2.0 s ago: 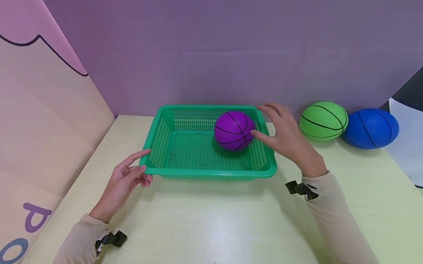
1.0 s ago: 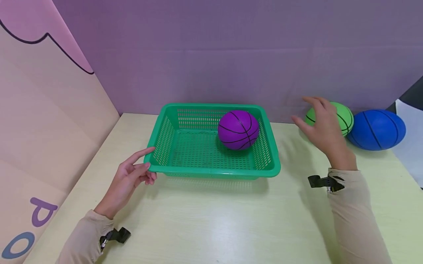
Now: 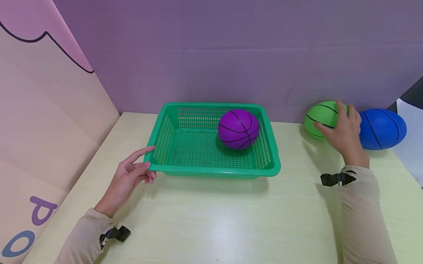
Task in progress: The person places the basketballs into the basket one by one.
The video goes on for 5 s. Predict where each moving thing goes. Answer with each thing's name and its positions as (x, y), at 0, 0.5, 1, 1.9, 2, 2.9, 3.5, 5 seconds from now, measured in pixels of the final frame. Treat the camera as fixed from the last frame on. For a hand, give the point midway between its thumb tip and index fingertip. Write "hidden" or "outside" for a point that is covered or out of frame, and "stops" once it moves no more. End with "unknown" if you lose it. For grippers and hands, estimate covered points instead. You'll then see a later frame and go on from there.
green basketball: (328, 121) (327, 122) (323, 123) (323, 122) (322, 120) (318, 111) (312, 104) (285, 107)
right hand: (331, 112) (330, 114) (323, 116) (324, 115) (324, 114) (320, 105) (315, 101) (289, 107)

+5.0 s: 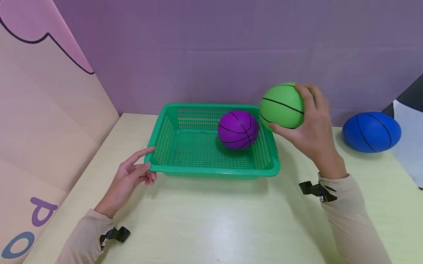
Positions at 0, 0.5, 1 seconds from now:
green basketball: (284, 108) (272, 104) (256, 106)
right hand: (288, 108) (276, 106) (260, 108)

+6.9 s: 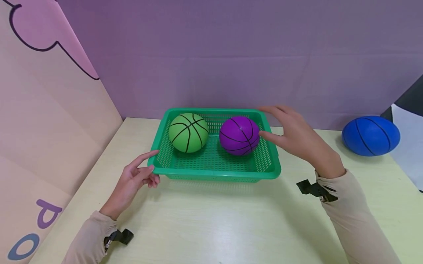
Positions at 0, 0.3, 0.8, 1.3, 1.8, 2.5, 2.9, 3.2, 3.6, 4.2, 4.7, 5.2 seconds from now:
blue basketball: (371, 136) (371, 136) (371, 136) (371, 136) (371, 136) (371, 134) (369, 136) (375, 137) (380, 139) (378, 134) (372, 129) (367, 124)
right hand: (265, 122) (279, 121) (306, 119) (334, 115) (345, 118) (360, 121) (365, 124) (372, 129) (385, 130) (388, 124) (381, 118) unknown

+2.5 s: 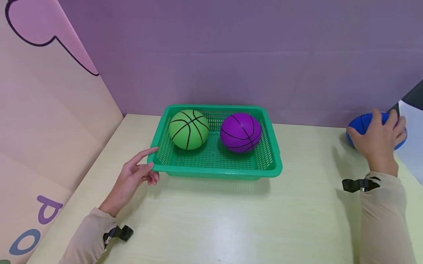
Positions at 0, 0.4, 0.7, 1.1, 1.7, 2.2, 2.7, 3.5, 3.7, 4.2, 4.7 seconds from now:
blue basketball: (376, 132) (374, 134) (381, 135) (386, 137) (383, 132) (377, 127) (372, 122) (363, 112) (360, 109) (349, 106) (330, 104)
right hand: (366, 119) (371, 122) (378, 126) (392, 128) (394, 122) (387, 116) unknown

